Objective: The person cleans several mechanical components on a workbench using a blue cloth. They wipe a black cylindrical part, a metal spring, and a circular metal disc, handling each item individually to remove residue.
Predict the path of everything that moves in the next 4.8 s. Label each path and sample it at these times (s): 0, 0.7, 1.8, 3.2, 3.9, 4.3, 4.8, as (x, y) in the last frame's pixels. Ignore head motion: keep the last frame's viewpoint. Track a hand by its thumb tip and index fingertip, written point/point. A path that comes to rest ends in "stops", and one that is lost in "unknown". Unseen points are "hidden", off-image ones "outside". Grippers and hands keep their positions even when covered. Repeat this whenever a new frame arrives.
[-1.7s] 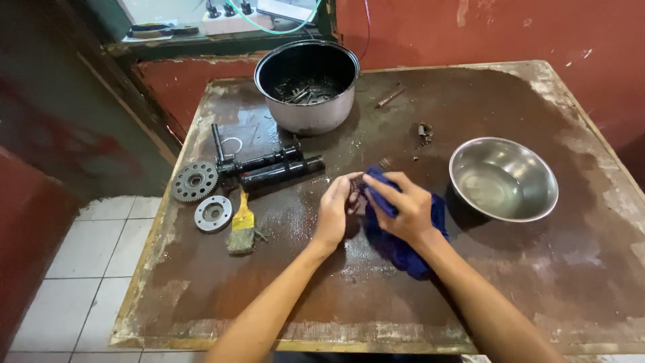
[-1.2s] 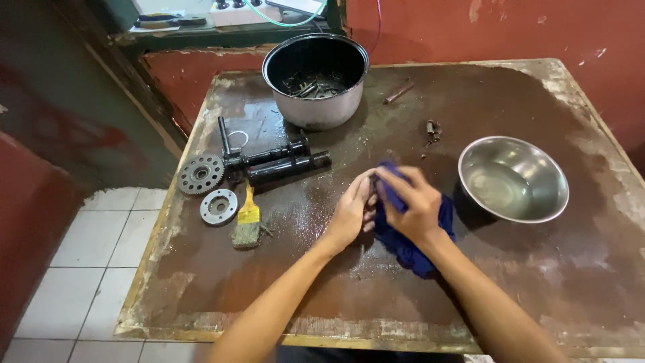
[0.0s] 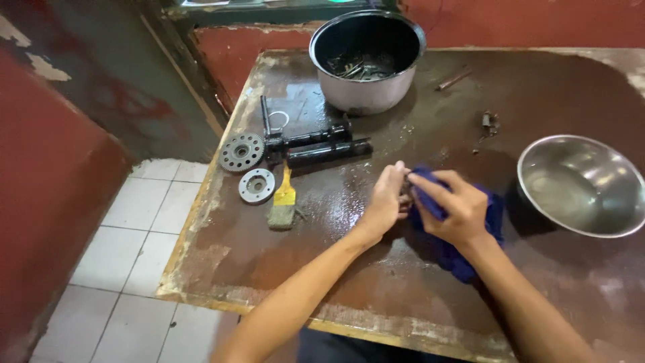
blue cloth: (443, 238) (451, 237) (398, 227) (457, 225) (498, 206) (465, 233) (498, 198)
metal coil spring: (406, 186) (409, 178) (319, 185) stops
silver metal disc with bolt holes: (256, 186) (256, 186) (248, 186) (417, 158) (431, 180) (433, 184) (438, 177)
left hand: (399, 165)/(412, 175) (398, 161)/(411, 175) (280, 188)/(263, 170) (399, 153)/(419, 141) (408, 161)/(448, 165) (407, 158)/(449, 161) (410, 159)/(447, 151)
right hand: (425, 181)/(423, 165) (431, 182)/(430, 164) (353, 187)/(348, 177) (467, 181)/(482, 167) (420, 198)/(420, 179) (437, 180)/(441, 162) (428, 191)/(430, 167)

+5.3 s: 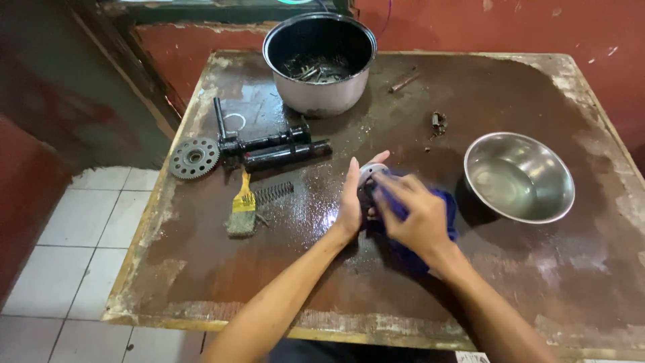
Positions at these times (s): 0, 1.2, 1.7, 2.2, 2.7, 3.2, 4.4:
blue cloth: (403, 242) (392, 218) (391, 215) (392, 207) (422, 209) (415, 210) (430, 210)
silver metal disc with bolt holes: (374, 184) (354, 174) (353, 175) (349, 174) (352, 178) (362, 181) (361, 181)
left hand: (349, 164)/(387, 157) (324, 160)/(354, 145) (321, 161)/(354, 144) (315, 159)/(351, 142) (327, 158)/(360, 153) (336, 160)/(374, 159) (335, 163)/(370, 161)
right hand: (385, 189)/(387, 169) (376, 197)/(398, 166) (379, 191)/(395, 165) (368, 208)/(388, 174) (360, 214)/(367, 182) (366, 206)/(370, 185) (374, 190)/(379, 173)

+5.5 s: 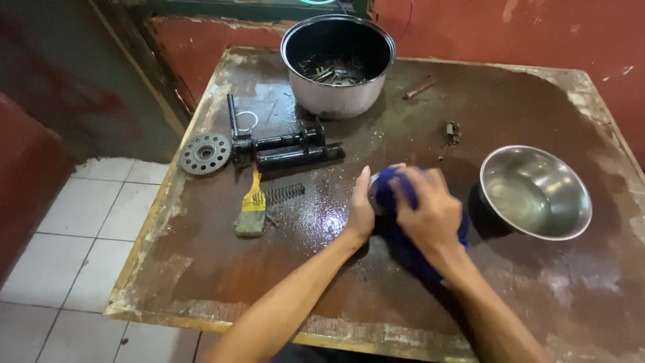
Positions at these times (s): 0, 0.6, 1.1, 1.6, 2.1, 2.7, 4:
blue cloth: (403, 237) (450, 219) (437, 211) (405, 238) (409, 249) (409, 243) (417, 252)
silver metal disc with bolt holes: (378, 189) (364, 182) (365, 180) (368, 185) (374, 187) (374, 184) (379, 186)
left hand: (366, 167)/(402, 166) (343, 165)/(377, 160) (341, 165)/(374, 160) (344, 165)/(377, 163) (349, 165)/(386, 169) stops
right hand: (383, 195)/(390, 180) (371, 206)/(376, 191) (376, 198)/(381, 182) (380, 193)/(387, 180) (375, 201)/(380, 186) (377, 199)/(383, 187) (382, 191)/(390, 179)

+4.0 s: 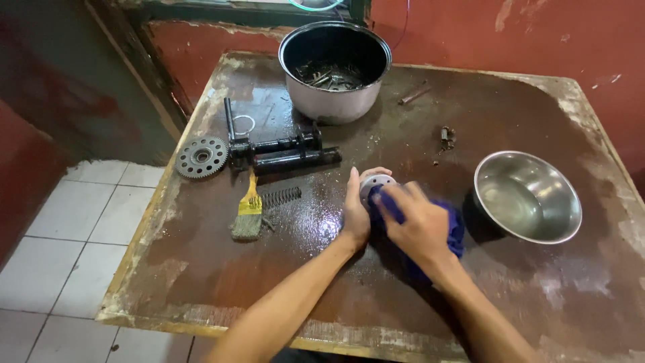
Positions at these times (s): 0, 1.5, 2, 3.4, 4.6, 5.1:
blue cloth: (415, 257) (401, 246) (402, 247) (447, 221) (450, 225) (455, 226)
right hand: (380, 196)/(388, 184) (384, 191)/(393, 181) (376, 203)/(381, 191) (376, 209)/(380, 193) (382, 219)/(383, 204) (388, 204)/(394, 192)

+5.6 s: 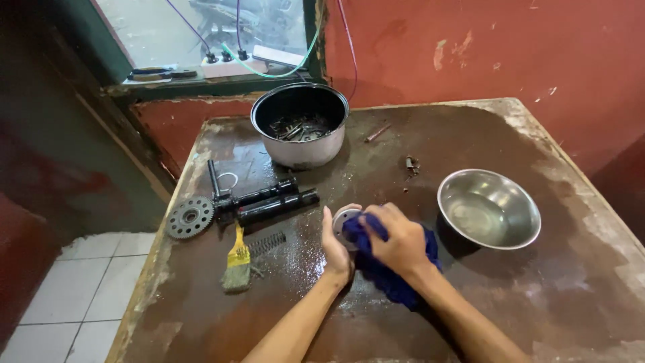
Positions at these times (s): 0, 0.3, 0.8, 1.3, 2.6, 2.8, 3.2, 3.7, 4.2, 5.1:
blue cloth: (383, 268) (379, 266) (405, 238) (372, 257) (361, 249) (361, 248) (363, 246) (394, 240) (377, 267) (376, 262)
silver metal disc with bolt holes: (348, 228) (344, 221) (337, 217) (332, 219) (347, 223) stops
left hand: (322, 210)/(355, 209) (319, 211)/(350, 207) (309, 207)/(342, 204) (305, 203)/(338, 198) (322, 210)/(352, 208) stops
right hand: (356, 236)/(357, 225) (354, 233)/(357, 221) (343, 257)/(347, 227) (358, 240)/(372, 207) (358, 251)/(353, 227) (358, 240)/(360, 219) (353, 246)/(353, 226) (357, 245)/(355, 222) (361, 238)/(360, 216) (361, 237)/(360, 218)

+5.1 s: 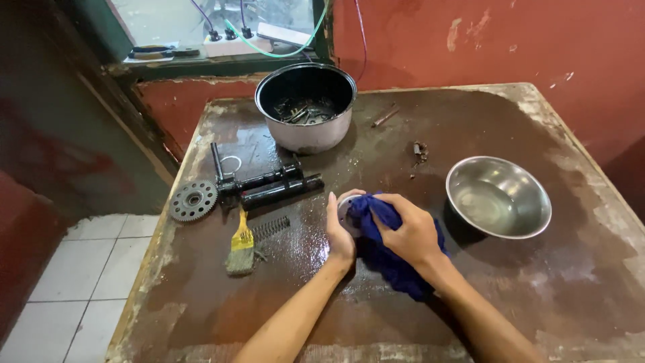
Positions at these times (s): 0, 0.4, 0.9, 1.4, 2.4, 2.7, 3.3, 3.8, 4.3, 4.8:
blue cloth: (383, 252) (378, 237) (384, 257) (378, 238) (383, 252) (380, 253) (380, 251) (408, 233) (381, 254) (382, 253)

